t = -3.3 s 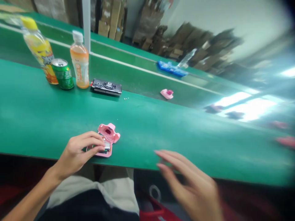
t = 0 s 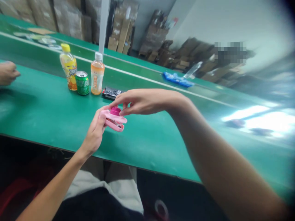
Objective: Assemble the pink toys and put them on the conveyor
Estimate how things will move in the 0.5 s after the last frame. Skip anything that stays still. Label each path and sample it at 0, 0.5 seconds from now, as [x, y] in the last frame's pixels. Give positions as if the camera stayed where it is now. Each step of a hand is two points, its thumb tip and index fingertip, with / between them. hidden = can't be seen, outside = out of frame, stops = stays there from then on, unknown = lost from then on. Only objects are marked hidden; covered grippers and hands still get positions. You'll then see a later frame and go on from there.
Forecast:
pink toy camera: [114, 119] [114, 113]
right hand: [114, 100]/[113, 102] [114, 118]/[114, 118]

